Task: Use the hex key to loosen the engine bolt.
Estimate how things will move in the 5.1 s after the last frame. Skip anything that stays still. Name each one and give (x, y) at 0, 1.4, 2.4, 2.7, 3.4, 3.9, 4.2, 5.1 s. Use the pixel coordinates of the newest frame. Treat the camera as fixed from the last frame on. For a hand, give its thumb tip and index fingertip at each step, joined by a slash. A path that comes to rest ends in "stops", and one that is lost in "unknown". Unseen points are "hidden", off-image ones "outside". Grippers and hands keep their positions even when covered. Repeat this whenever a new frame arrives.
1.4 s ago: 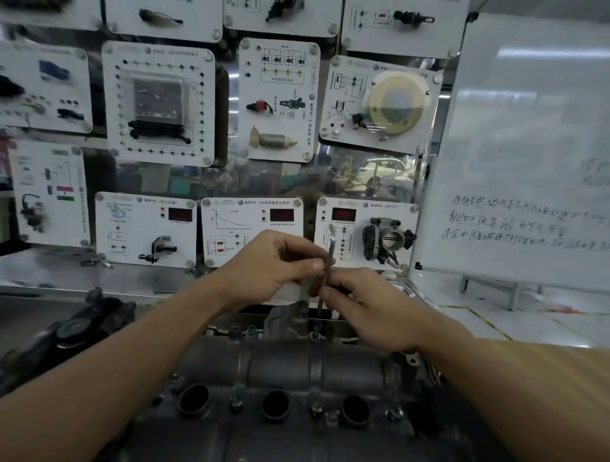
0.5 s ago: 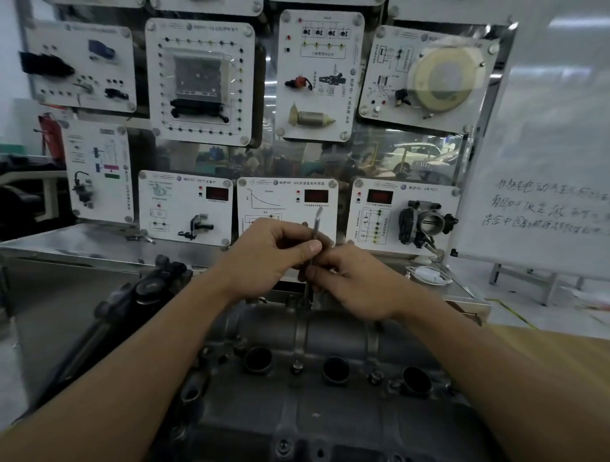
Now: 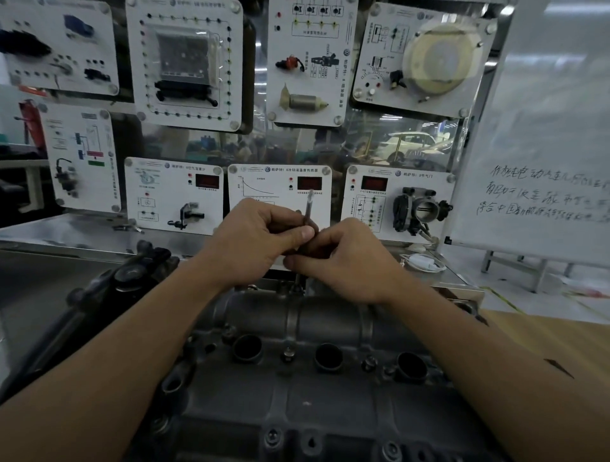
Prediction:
L-shaped metal hex key: (305, 233) (300, 237) (297, 243) (298, 237) stops
left hand: (309, 230)/(320, 228) (311, 238)/(306, 237) (302, 250)/(314, 250) (303, 249)/(307, 250) (300, 251)/(312, 251) (312, 259)/(296, 254) (306, 260)/(315, 255) (301, 248)/(309, 249)
right hand: (289, 259)/(300, 268) (298, 215)/(292, 214) (297, 220)/(290, 227) (294, 227)/(288, 227) (296, 227)/(293, 234) (290, 231)/(296, 232) (297, 229)/(290, 230) (299, 228)/(292, 232)

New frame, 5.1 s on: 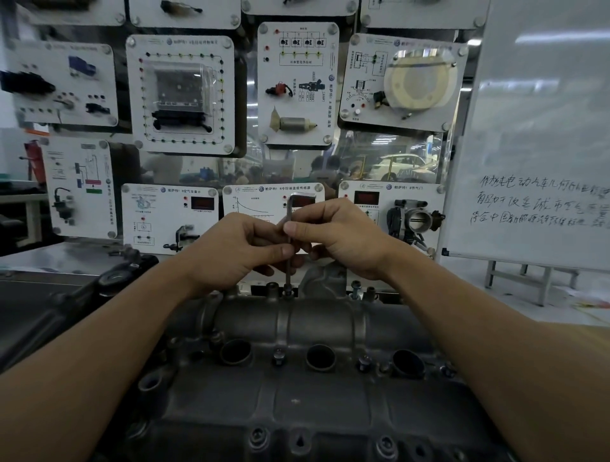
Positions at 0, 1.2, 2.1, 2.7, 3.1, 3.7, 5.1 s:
left hand: (290, 250)/(298, 251) (290, 247)/(302, 245) (296, 249)/(296, 245) (296, 249)/(298, 243) (291, 245)/(305, 243) (294, 246)/(307, 246) (302, 255)/(292, 253)

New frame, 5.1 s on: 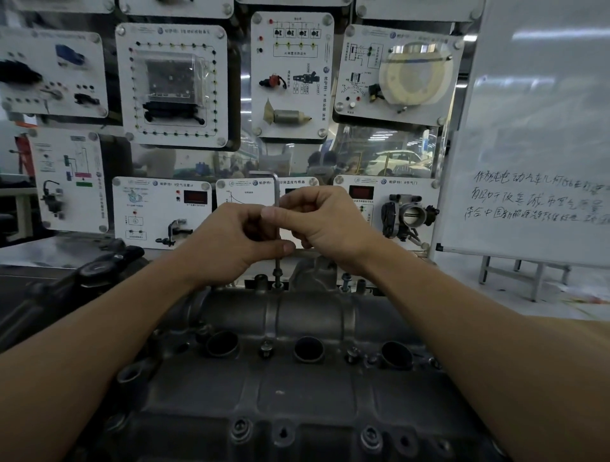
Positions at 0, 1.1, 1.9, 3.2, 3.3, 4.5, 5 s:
L-shaped metal hex key: (277, 221) (280, 219) (278, 219) (212, 229) (210, 227) stops
left hand: (292, 247)/(281, 244) (291, 247)/(283, 253) (291, 258)/(274, 257) (222, 251)/(220, 246) (222, 252)/(214, 247) (205, 208)/(215, 206) (218, 208)/(223, 201)
right hand: (268, 216)/(274, 217) (267, 215)/(272, 220) (269, 204)/(275, 219) (191, 215)/(199, 232) (194, 216)/(201, 224) (192, 239)/(213, 253) (205, 235)/(218, 258)

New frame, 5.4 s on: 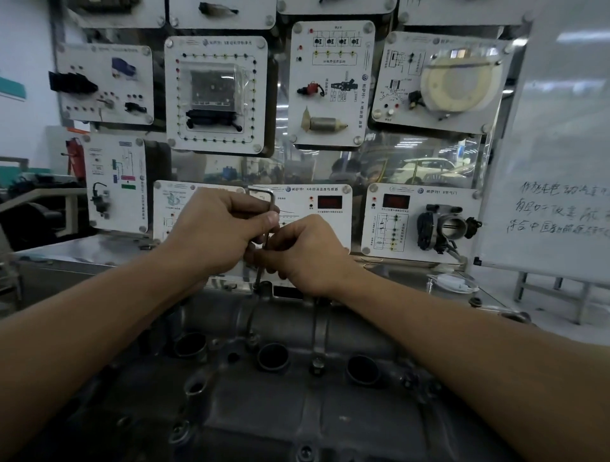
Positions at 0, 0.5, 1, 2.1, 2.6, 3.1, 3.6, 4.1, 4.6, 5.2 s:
L-shaped metal hex key: (266, 233) (256, 232) (254, 236) (256, 236) (258, 233) (252, 237) (248, 233) (254, 231) stops
left hand: (275, 214)/(278, 206) (274, 216)/(262, 211) (279, 222)/(257, 227) (274, 227)/(254, 231) (271, 230)/(269, 228) (271, 227)/(264, 224) (255, 228)/(261, 223) (263, 234)/(264, 220) (269, 230)/(248, 233) (254, 212)/(264, 209)
right hand: (247, 255)/(267, 267) (253, 250)/(266, 269) (242, 257)/(257, 267) (248, 255)/(257, 260) (243, 254)/(254, 269) (250, 255)/(259, 269) (249, 255)/(257, 273) (250, 253)/(260, 271) (239, 255)/(253, 266) (251, 245)/(265, 272)

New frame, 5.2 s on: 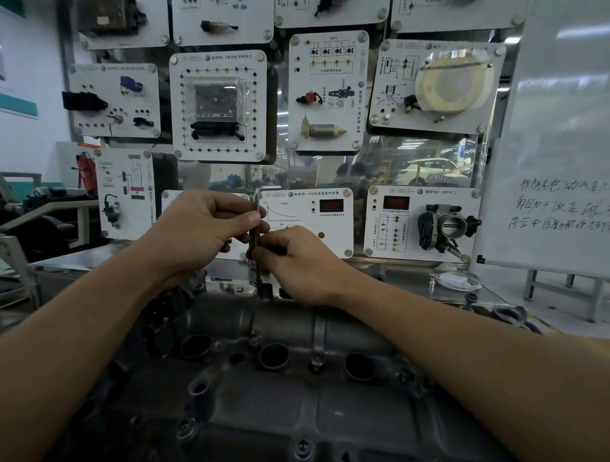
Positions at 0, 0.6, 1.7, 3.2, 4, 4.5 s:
left hand: (256, 216)/(265, 213) (271, 217)/(265, 209) (258, 215)/(272, 206) (268, 221)/(272, 209) (259, 223)/(274, 209) (265, 220)/(267, 209)

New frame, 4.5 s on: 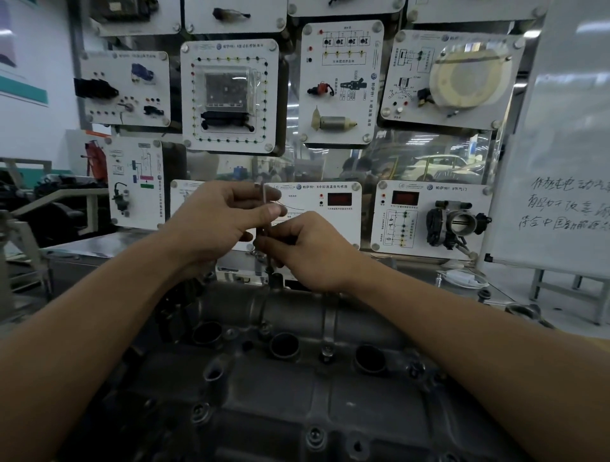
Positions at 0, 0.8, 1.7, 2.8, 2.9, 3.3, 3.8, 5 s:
L-shaped metal hex key: (266, 225) (269, 220) (239, 219) (197, 308) (194, 306) (204, 311) (209, 302) (193, 313)
left hand: (278, 210)/(280, 199) (270, 208)/(281, 206) (246, 204)/(257, 201) (192, 301)/(206, 292) (193, 299)/(204, 291) (207, 303)/(208, 304) (209, 311)/(203, 300) (186, 288)/(224, 278)
right hand: (262, 239)/(278, 264) (263, 235)/(270, 251) (226, 240)/(251, 271) (202, 335)/(198, 341) (196, 335)/(184, 348) (196, 344)/(182, 356) (195, 335)/(216, 333) (208, 338)/(193, 343)

